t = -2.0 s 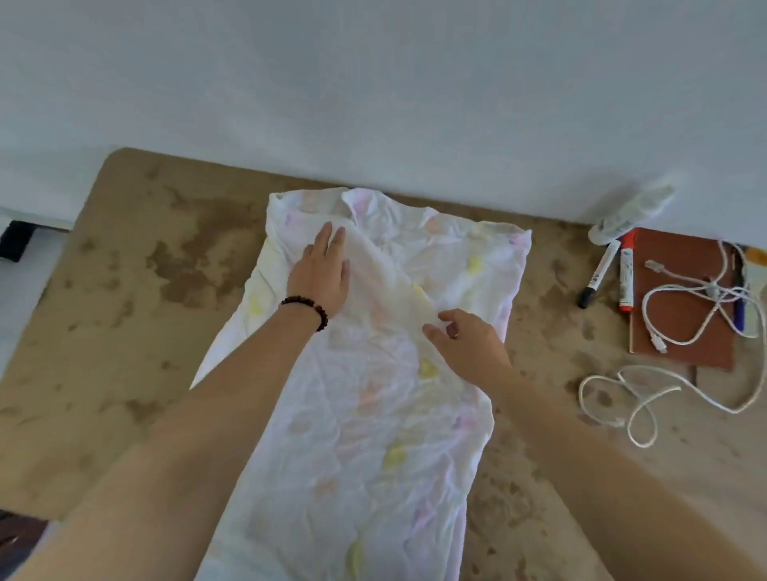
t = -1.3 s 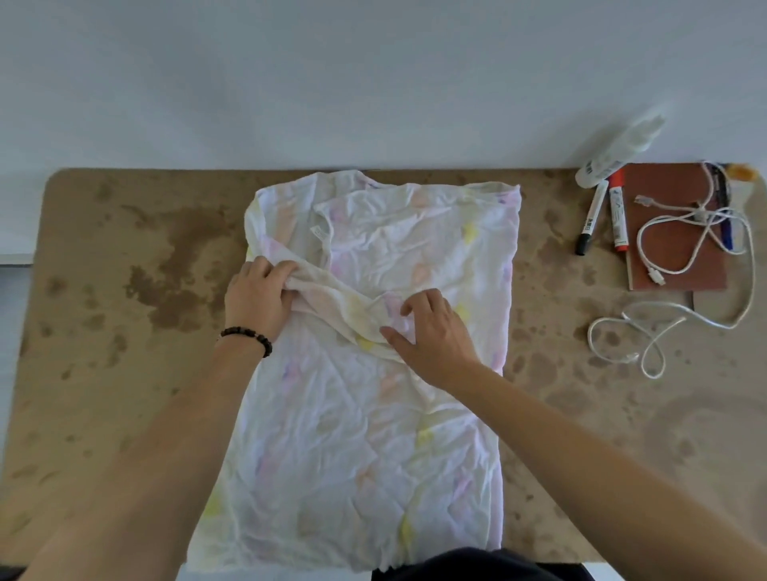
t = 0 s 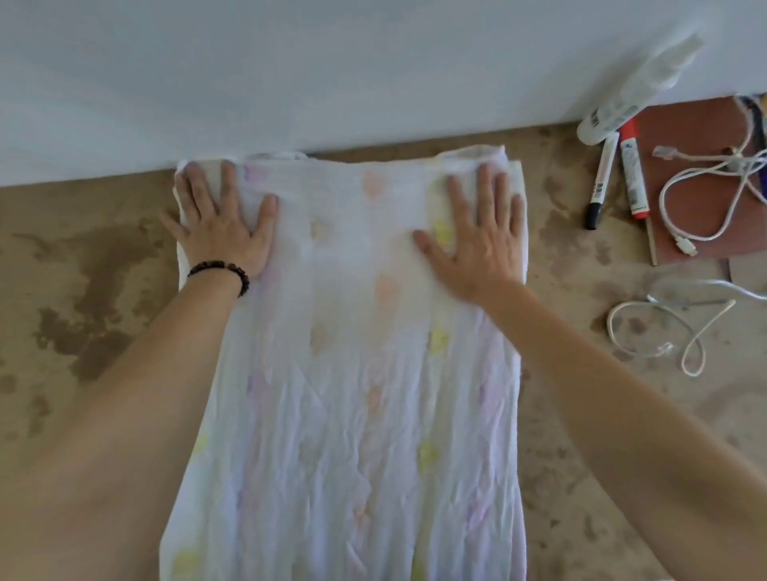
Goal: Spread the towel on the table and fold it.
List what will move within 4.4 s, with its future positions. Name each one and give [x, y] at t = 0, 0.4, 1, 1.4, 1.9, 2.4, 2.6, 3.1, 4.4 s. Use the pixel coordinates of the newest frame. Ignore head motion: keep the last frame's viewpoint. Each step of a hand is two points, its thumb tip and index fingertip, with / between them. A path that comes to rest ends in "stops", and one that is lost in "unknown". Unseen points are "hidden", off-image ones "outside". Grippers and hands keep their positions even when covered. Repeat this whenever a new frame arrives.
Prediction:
white towel with pastel spots: [354, 365] [350, 375] [354, 411] [366, 492] [371, 532] [352, 539] [347, 500] [349, 501] outside
left hand: [268, 198]/[225, 168] [259, 215]/[222, 183] [366, 563]/[321, 511] [369, 566]/[323, 510] [372, 567]/[326, 513] outside outside outside outside
right hand: [421, 232]/[454, 182] [432, 228]/[462, 173] [429, 556]/[429, 495] outside/[515, 575] outside outside/[499, 553] outside/[461, 562] outside outside

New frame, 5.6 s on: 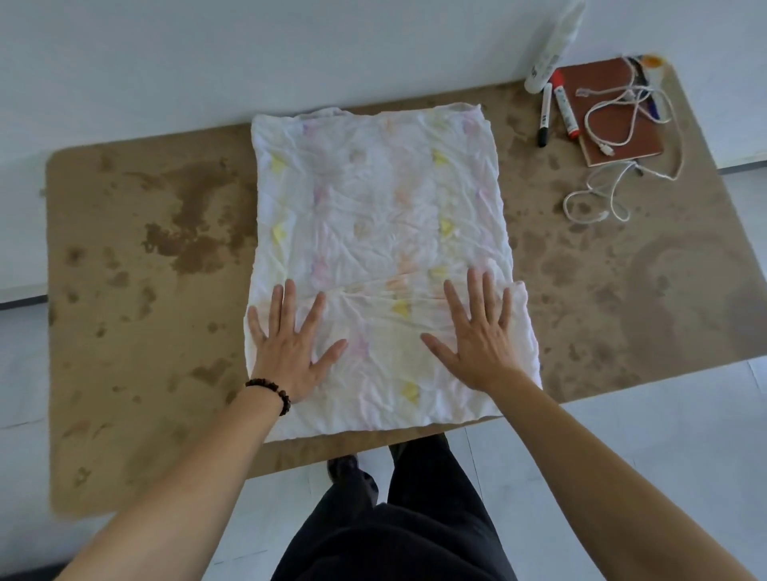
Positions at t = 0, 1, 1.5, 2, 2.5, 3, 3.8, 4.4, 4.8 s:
white towel with pastel spots: [386, 276] [371, 317] [356, 384] [379, 277] [378, 268] [377, 263] [366, 263] [337, 254] [293, 272]
left hand: [343, 339]/[318, 293] [273, 453]/[276, 436] [246, 461]/[244, 452] [289, 196]/[282, 209] [328, 229]/[313, 198] [382, 293]/[367, 252] [489, 344]/[490, 329] [348, 290]/[357, 289] [236, 338]/[246, 333]
right hand: [427, 331]/[454, 281] [486, 443]/[488, 423] [514, 475]/[526, 476] [487, 199]/[501, 212] [413, 242]/[429, 205] [442, 289]/[474, 257] [482, 202]/[487, 219] [420, 156]/[439, 152] [231, 205]/[239, 204]

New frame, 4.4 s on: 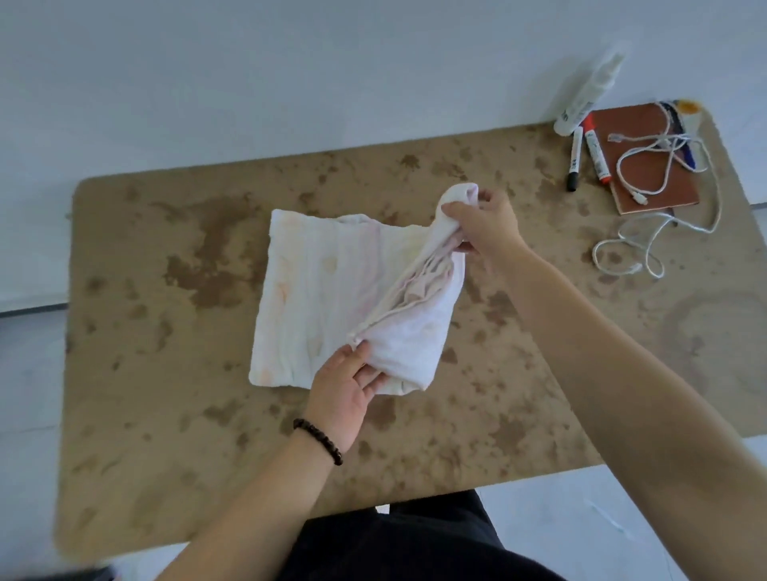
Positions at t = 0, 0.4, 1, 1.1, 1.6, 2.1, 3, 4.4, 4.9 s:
white towel with pastel spots: [357, 302] [311, 314] [320, 307] [320, 307] [322, 305] [214, 334] hidden outside outside
left hand: [368, 343]/[376, 339] [250, 381]/[260, 376] [305, 365]/[278, 330] [306, 366]/[282, 329] [296, 259]/[267, 264] [111, 306]/[100, 292] unknown
right hand: [448, 206]/[466, 201] [252, 246]/[260, 244] [267, 280]/[268, 233] [265, 278]/[266, 232] [345, 274]/[377, 275] [250, 284]/[271, 249] unknown

